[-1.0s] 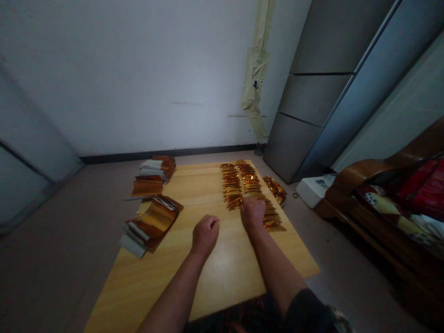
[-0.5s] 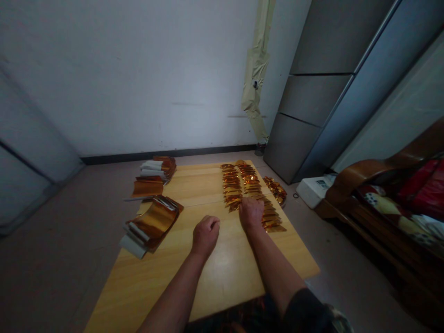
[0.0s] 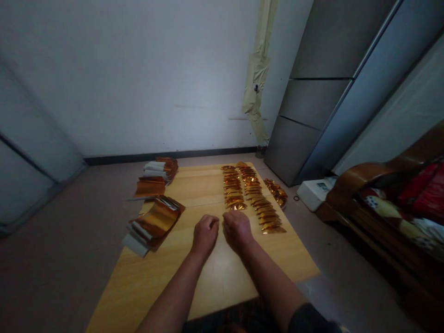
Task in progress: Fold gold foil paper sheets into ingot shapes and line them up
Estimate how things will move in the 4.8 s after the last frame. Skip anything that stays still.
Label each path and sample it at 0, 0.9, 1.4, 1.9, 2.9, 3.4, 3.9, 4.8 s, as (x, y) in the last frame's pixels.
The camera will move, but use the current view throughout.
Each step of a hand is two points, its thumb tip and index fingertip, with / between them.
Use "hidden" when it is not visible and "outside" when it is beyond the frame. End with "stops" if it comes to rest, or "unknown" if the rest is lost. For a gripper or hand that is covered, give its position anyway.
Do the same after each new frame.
gold foil sheet with white back: (160, 217) (156, 212) (155, 211) (152, 216) (198, 212) (219, 224) (215, 224) (213, 234)
left hand: (216, 222)/(219, 223) (175, 218)/(170, 220) (167, 220)/(169, 224) (170, 213)/(167, 220) (206, 210)/(204, 218) (214, 233)/(217, 226) (212, 234)/(214, 224) (205, 217)/(210, 208)
right hand: (227, 219)/(225, 222) (219, 225)/(219, 228) (219, 225)/(219, 228) (219, 225)/(219, 228) (206, 227)/(204, 205) unknown

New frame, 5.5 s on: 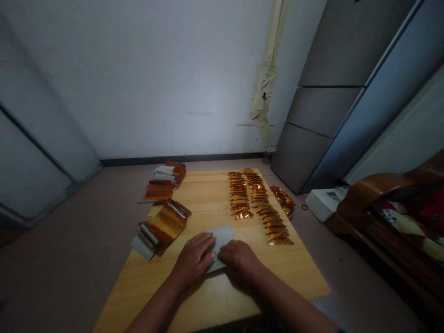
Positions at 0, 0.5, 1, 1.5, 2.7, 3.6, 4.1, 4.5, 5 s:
gold foil sheet with white back: (219, 248) (217, 241) stops
left hand: (212, 254)/(217, 241) (203, 236)/(211, 232) (207, 240)/(209, 221) (206, 238)/(210, 232) (208, 240)/(211, 235) (203, 242)/(207, 237) (204, 241)/(208, 237) (205, 245)/(209, 237) (207, 246)/(208, 237)
right hand: (226, 267)/(222, 265) (227, 237)/(224, 239) (224, 233)/(224, 227) (225, 232)/(226, 235) (228, 234)/(226, 234) (229, 235)/(226, 234) (229, 235)/(226, 234) (228, 233)/(226, 234) (230, 238)/(226, 233)

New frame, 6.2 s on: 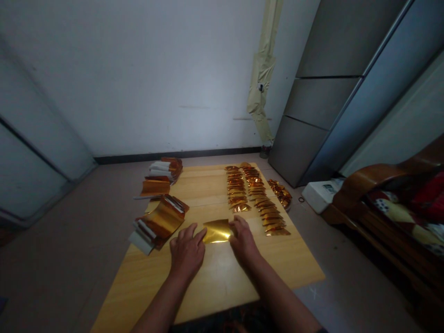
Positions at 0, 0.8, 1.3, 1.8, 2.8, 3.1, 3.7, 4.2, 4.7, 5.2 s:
left hand: (199, 241)/(206, 230) (207, 244)/(206, 230) (209, 238)/(209, 233) (209, 224)/(205, 228) (211, 220)/(205, 228) (211, 220)/(205, 228) (209, 221)/(205, 227) (211, 221)/(207, 224) (207, 227)/(206, 228) (208, 227)/(206, 228)
right hand: (234, 239)/(227, 225) (222, 245)/(219, 240) (222, 245)/(221, 241) (227, 225)/(224, 222) (228, 225)/(225, 221) (227, 224)/(225, 221) (228, 225)/(226, 221) (224, 227)/(224, 230) (220, 227)/(223, 228) (219, 228)/(224, 225)

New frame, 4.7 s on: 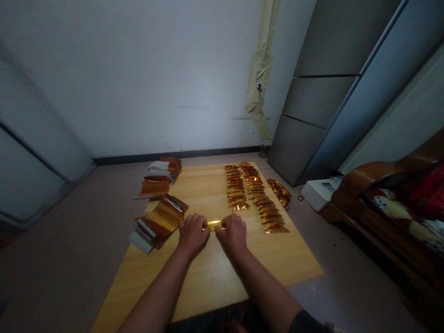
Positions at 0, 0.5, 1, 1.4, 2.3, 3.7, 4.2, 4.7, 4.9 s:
right hand: (220, 226)/(223, 227) (219, 227)/(224, 224) (225, 227)/(223, 224) (234, 227)/(226, 220) (221, 224)/(219, 225) (221, 229)/(215, 228) (222, 229)/(216, 225) (218, 227)/(219, 220) (216, 228)/(219, 220)

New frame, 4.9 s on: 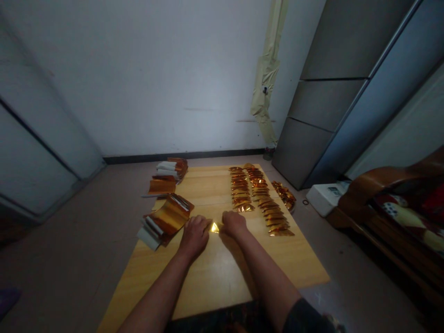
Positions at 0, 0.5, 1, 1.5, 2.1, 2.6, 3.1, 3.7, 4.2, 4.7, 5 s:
left hand: (204, 229)/(212, 222) (205, 228)/(212, 220) (206, 229)/(211, 224) (208, 232)/(213, 235) (211, 239)/(215, 236) (214, 237)/(217, 230) (210, 227)/(215, 215) (209, 226)/(212, 217) (210, 230)/(215, 229) (210, 229)/(214, 227) (210, 230)/(213, 221)
right hand: (220, 228)/(223, 220) (221, 228)/(222, 221) (222, 224)/(220, 225) (221, 227)/(221, 228) (239, 229)/(232, 224) (241, 232)/(234, 218) (228, 236)/(225, 237) (218, 237)/(218, 237) (218, 234)/(216, 234) unknown

